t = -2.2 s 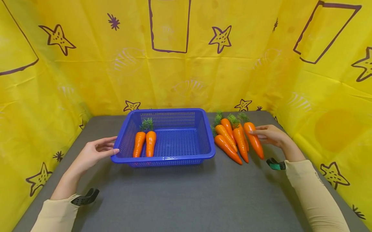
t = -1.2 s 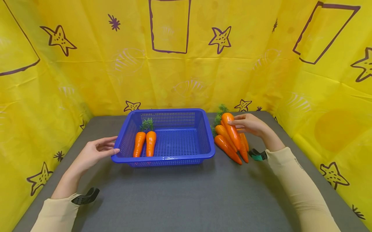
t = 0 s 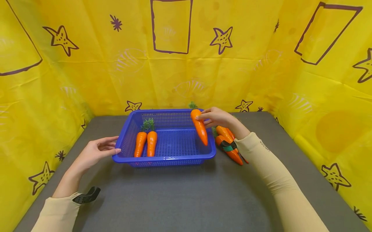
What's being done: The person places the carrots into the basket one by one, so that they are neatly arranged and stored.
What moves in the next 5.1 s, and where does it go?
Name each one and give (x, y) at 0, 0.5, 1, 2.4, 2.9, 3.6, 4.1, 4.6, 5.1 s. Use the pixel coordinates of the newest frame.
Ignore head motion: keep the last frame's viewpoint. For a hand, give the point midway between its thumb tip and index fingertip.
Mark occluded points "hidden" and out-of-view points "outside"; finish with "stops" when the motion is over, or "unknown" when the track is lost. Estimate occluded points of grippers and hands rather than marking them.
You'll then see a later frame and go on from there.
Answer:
orange toy carrot: (199, 126) (187, 130) (176, 136) (162, 142) stops
right hand: (196, 117) (183, 121) (172, 129) (159, 138) (161, 140) (160, 141) (167, 134) (174, 126) (193, 118)

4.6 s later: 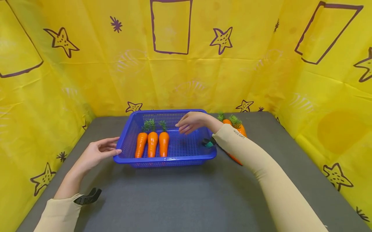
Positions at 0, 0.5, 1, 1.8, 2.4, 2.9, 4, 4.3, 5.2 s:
orange toy carrot: (241, 143) (241, 143) (241, 143) (241, 143) (241, 143) (241, 146) (242, 139) (242, 135) (227, 127)
right hand: (174, 126) (193, 119) (217, 116) (244, 124) (242, 133) (239, 136) (242, 128) (242, 123) (226, 114)

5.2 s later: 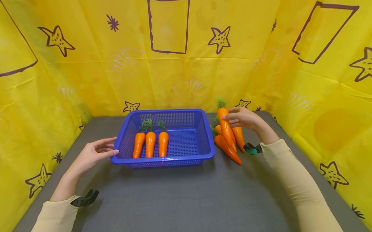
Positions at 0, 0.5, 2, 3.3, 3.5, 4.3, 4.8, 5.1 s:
orange toy carrot: (226, 126) (211, 125) (177, 136) (177, 143) (175, 143) (171, 143) stops
right hand: (224, 114) (210, 113) (173, 128) (175, 136) (173, 139) (173, 137) (177, 129) (185, 121)

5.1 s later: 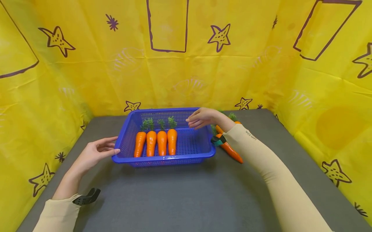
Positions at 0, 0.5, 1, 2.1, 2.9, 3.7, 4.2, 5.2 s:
orange toy carrot: (239, 133) (239, 133) (239, 133) (239, 135) (240, 134) (245, 126) (239, 123) (218, 121)
right hand: (185, 120) (206, 114) (228, 117) (236, 130) (242, 129) (243, 122) (237, 117) (217, 115)

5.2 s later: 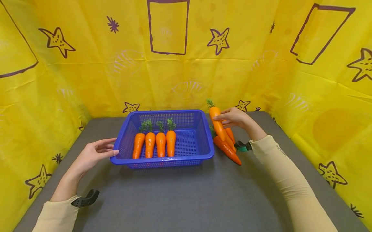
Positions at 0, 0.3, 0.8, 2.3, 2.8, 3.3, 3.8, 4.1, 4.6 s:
orange toy carrot: (217, 122) (208, 124) (192, 128) (182, 141) stops
right hand: (215, 117) (206, 117) (189, 121) (181, 135) (180, 139) (180, 138) (183, 129) (191, 121) (211, 115)

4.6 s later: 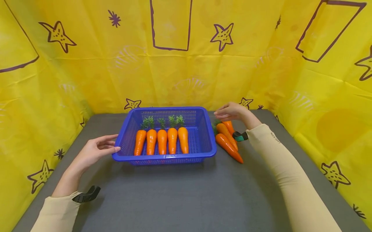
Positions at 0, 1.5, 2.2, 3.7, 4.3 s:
orange toy carrot: (229, 127) (229, 127) (229, 129) (233, 124) (219, 120)
right hand: (214, 113) (229, 125) (229, 131) (231, 124) (218, 120)

